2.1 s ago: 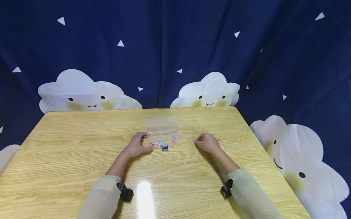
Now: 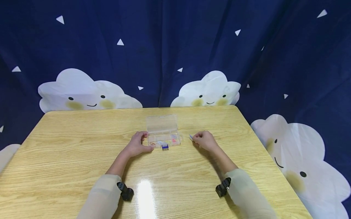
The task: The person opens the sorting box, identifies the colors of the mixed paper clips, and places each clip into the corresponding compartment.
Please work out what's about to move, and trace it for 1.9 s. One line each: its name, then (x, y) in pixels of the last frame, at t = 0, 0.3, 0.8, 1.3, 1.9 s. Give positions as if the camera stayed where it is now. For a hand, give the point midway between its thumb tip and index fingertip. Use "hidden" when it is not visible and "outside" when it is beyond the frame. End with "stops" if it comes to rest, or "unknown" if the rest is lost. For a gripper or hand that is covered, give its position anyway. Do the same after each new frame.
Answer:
blue paper clip: (191, 137) (187, 135) (180, 133) (178, 132) (174, 136)
right hand: (194, 139) (190, 136) (183, 134) stops

